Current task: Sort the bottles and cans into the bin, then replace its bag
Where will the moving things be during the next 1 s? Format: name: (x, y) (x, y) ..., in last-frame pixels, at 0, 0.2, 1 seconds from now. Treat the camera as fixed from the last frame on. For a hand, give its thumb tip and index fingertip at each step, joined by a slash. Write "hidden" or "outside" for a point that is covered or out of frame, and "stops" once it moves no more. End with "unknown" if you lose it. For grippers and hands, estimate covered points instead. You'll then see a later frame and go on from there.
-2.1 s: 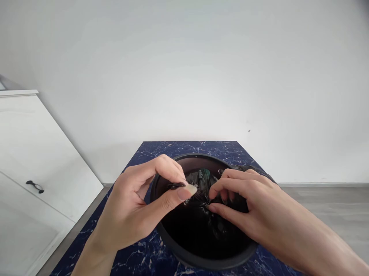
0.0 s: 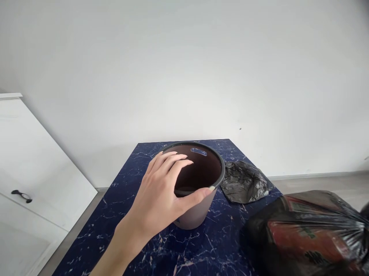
left hand: (212, 190)/(196, 165) (206, 184)/(192, 164) (209, 189)/(193, 168)

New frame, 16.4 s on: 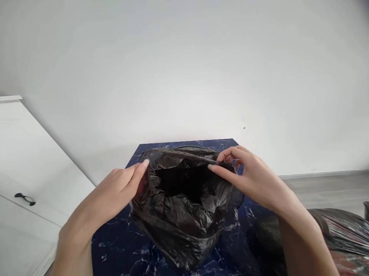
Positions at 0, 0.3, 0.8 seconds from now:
left hand: (150, 167)/(145, 183) (157, 156)/(160, 151) (159, 157)/(157, 160)
right hand: (211, 164)/(218, 163) (217, 147)/(221, 154) (211, 154)/(217, 157)

